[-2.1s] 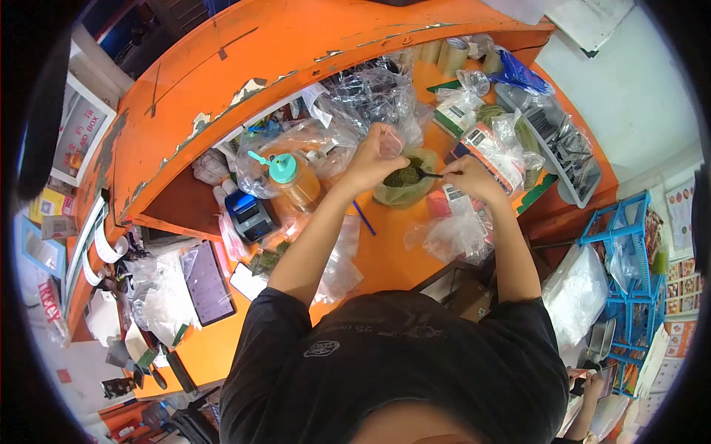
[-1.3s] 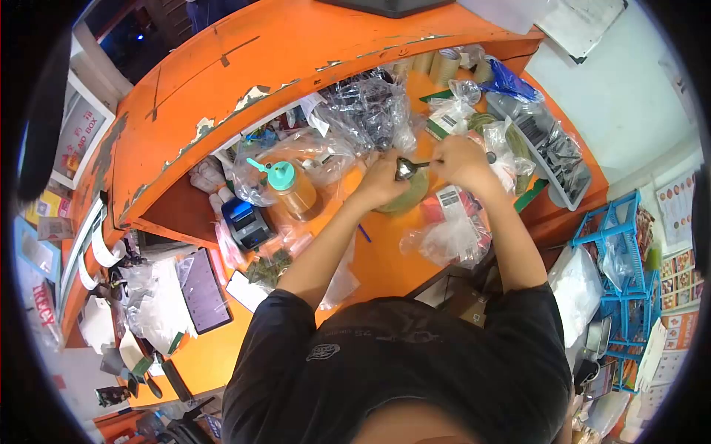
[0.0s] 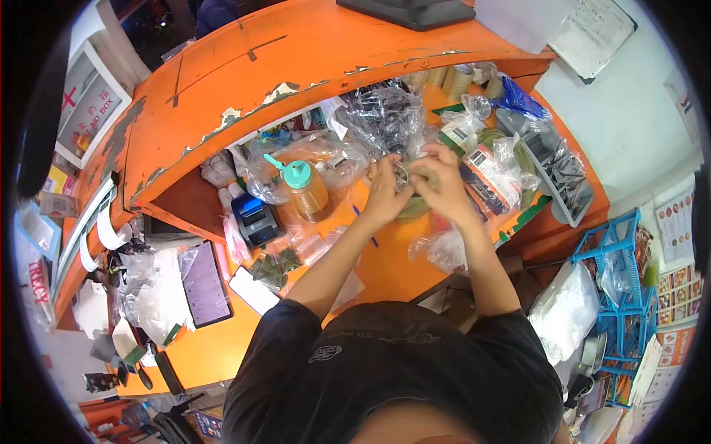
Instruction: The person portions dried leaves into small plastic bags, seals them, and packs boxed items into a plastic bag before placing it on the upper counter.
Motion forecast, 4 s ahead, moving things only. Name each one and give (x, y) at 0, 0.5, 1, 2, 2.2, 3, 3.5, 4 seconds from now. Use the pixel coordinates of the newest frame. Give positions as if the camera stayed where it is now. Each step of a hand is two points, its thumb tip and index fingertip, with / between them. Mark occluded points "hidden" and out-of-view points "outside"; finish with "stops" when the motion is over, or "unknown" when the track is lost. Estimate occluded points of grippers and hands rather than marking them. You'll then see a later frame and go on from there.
small clear zip bag: (401, 178) (405, 185) (364, 233) (297, 293) (288, 294) (266, 265) hidden hidden
small clear zip bag: hidden hidden hidden hidden hidden hidden (312, 255) (333, 257)
left hand: (411, 187)/(397, 158) (399, 182)/(393, 158) (358, 218)/(362, 214) (294, 281)/(298, 283) (276, 274)/(282, 278) (245, 262)/(231, 257) (307, 249)/(306, 253) (325, 259)/(322, 261)
right hand: (418, 176)/(417, 168) (423, 185)/(421, 177) (386, 226)/(387, 226) (322, 296)/(326, 297) (309, 292)/(312, 289) (278, 248)/(278, 244) (311, 249)/(310, 240) (338, 255)/(336, 253)

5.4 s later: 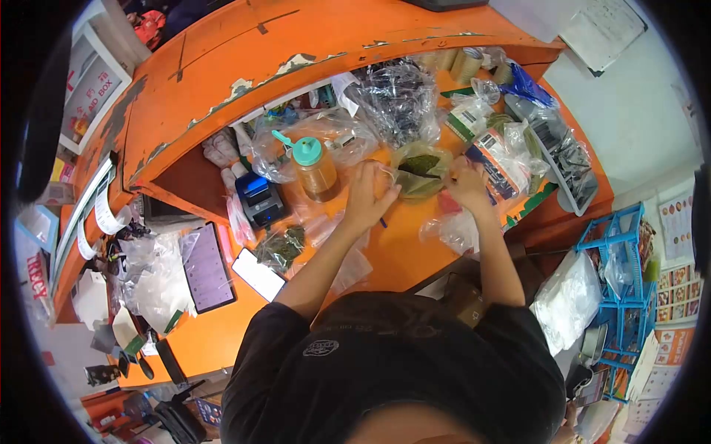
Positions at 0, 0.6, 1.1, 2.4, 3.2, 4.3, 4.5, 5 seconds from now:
black plastic spoon: (429, 175) (432, 168) (423, 164) (432, 170) (454, 145) (436, 174) stops
small clear zip bag: (382, 183) (377, 190) (389, 197) (378, 141) (422, 157) (418, 153) (418, 145) (426, 155)
left hand: (396, 190)/(383, 170) (384, 187)/(378, 175) (396, 198)/(394, 188) (386, 148)/(376, 120) (433, 152)/(435, 140) (424, 165)/(420, 129) (430, 164)/(424, 134) (417, 157)/(416, 136)
right hand: (446, 173)/(453, 172) (444, 161)/(444, 163) (431, 166)/(432, 168) (447, 170)/(441, 173) (476, 153)/(468, 151) (446, 174)/(443, 169) (419, 154)/(432, 122) (436, 154)/(435, 153)

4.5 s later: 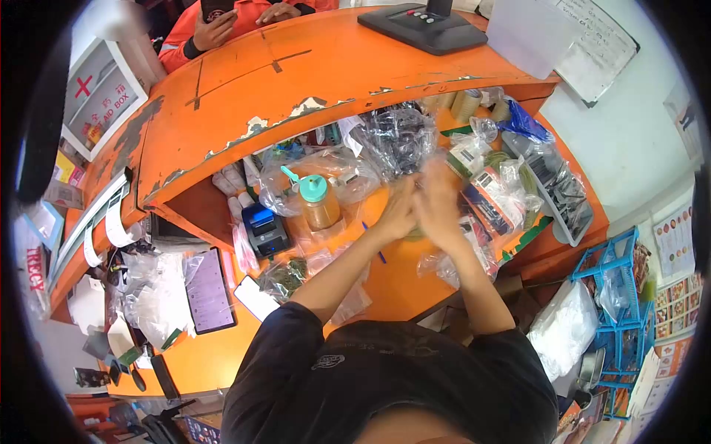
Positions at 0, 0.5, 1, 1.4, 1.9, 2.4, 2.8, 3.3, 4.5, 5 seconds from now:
small clear zip bag: (418, 186) (425, 196) (382, 255) (376, 264) (359, 270) (336, 274) (324, 268) (290, 274) hidden hidden
left hand: (429, 204)/(423, 176) (417, 198)/(416, 178) (378, 243)/(382, 238) (374, 261)/(377, 259) (361, 264)/(361, 265) (345, 268)/(344, 267) (327, 260)/(328, 268) (260, 256)/(266, 269) (336, 251)/(325, 243) (343, 249)/(344, 255)
right hand: (418, 195)/(431, 165) (433, 195)/(433, 194) (390, 245)/(390, 244) (386, 263)/(388, 260) (367, 268)/(374, 269) (348, 278)/(354, 273) (342, 281)/(353, 280) (363, 278)/(365, 280) (347, 256)/(345, 253) (359, 253)/(357, 253)

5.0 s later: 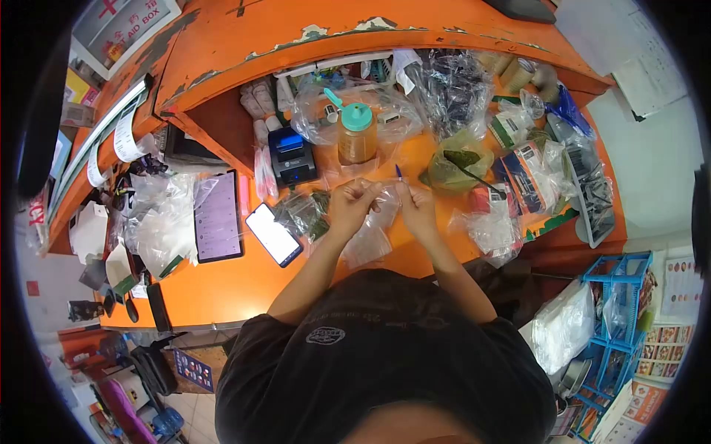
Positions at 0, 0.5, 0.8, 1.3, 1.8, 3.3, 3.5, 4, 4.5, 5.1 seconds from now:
black plastic spoon: (472, 174) (472, 174) (472, 174) (468, 174) (468, 159) (454, 177) (455, 175) (464, 171) (457, 156) (492, 169)
small clear zip bag: (386, 200) (397, 204) (411, 191) (414, 180) (429, 185) (442, 199) (443, 199) (422, 143) (457, 138) (459, 130)
left hand: (379, 186)/(379, 193) (399, 226)/(410, 189) (414, 199)/(415, 174) (426, 193)/(417, 167) (438, 200)/(440, 180) (444, 211)/(450, 199) (444, 210)/(450, 199) (430, 156)/(424, 137) (467, 134)/(462, 116) (466, 126)/(472, 112)
right hand: (393, 195)/(391, 195) (401, 199)/(407, 205) (420, 196)/(425, 185) (485, 177)/(493, 175) (483, 161)/(485, 162) (474, 171)/(471, 172) (477, 172)/(468, 169) (490, 180)/(480, 172) (489, 176)/(488, 177) (519, 178)/(515, 177)

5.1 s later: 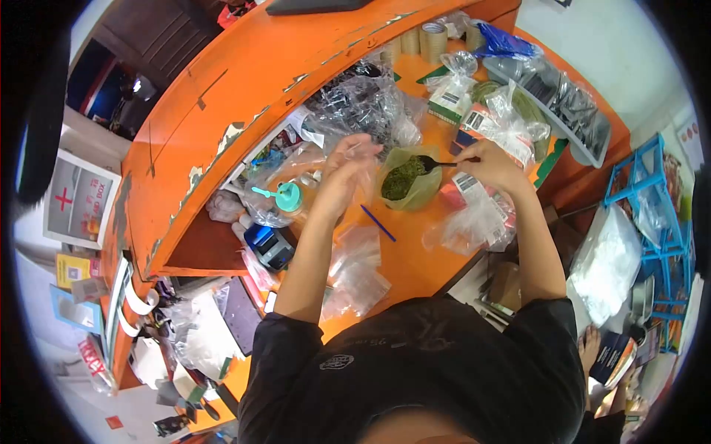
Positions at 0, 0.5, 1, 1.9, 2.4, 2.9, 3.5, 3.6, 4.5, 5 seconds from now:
black plastic spoon: (443, 163) (456, 142) (428, 157) (435, 163) (427, 181) stops
small clear zip bag: (364, 166) (408, 170) (404, 165) (381, 174) (388, 169) (385, 175) (339, 277) (339, 283) (296, 295) hidden
left hand: (368, 160)/(370, 139) (418, 177)/(427, 150) (416, 170)/(413, 146) (396, 172)/(385, 148) (411, 167)/(396, 143) (382, 168)/(376, 153) (339, 257)/(345, 253) (339, 266)/(344, 262) (267, 289)/(254, 285) (296, 240)/(315, 226)
right hand: (463, 166)/(461, 164) (479, 143)/(475, 141) (449, 166)/(450, 163) (448, 165)/(449, 164) (382, 186)/(387, 141) (404, 172)/(401, 164) (351, 252)/(353, 252) (349, 261)/(351, 260) (313, 250)/(302, 244) (333, 253)/(329, 247)

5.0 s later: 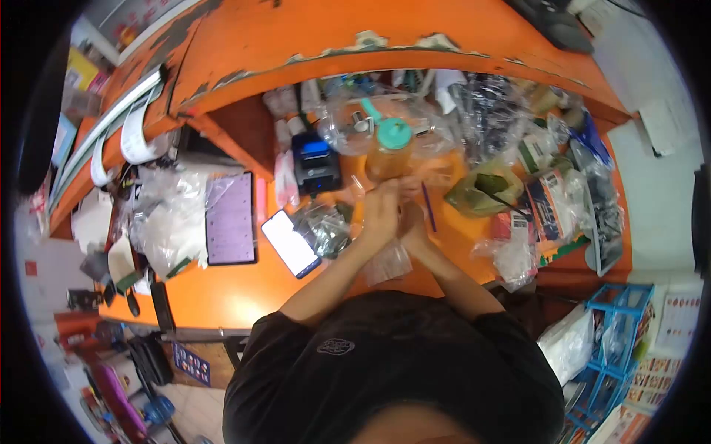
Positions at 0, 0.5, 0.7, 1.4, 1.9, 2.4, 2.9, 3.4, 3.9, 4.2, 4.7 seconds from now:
small clear zip bag: (402, 216) (436, 239) (457, 232) (440, 241) (442, 235) (447, 223) (437, 221) (442, 230) (437, 240) (439, 237) (446, 226)
left hand: (395, 181)/(414, 179) (505, 194)/(501, 187) (514, 206)/(520, 179) (451, 232)/(440, 233) (436, 228)/(435, 220) (439, 214)/(437, 215) (430, 204)/(426, 219) (437, 247)/(450, 203) (438, 259)/(453, 232) (441, 257)/(446, 238) (449, 236)/(447, 211)
right hand: (389, 211)/(386, 203) (445, 240)/(443, 234) (471, 239)/(473, 233) (444, 239)/(439, 242) (454, 239)/(452, 238) (457, 224)/(454, 219) (456, 218)/(452, 224) (452, 228)/(451, 240) (450, 227)/(446, 239) (456, 224)/(452, 232) (444, 240)/(446, 237)

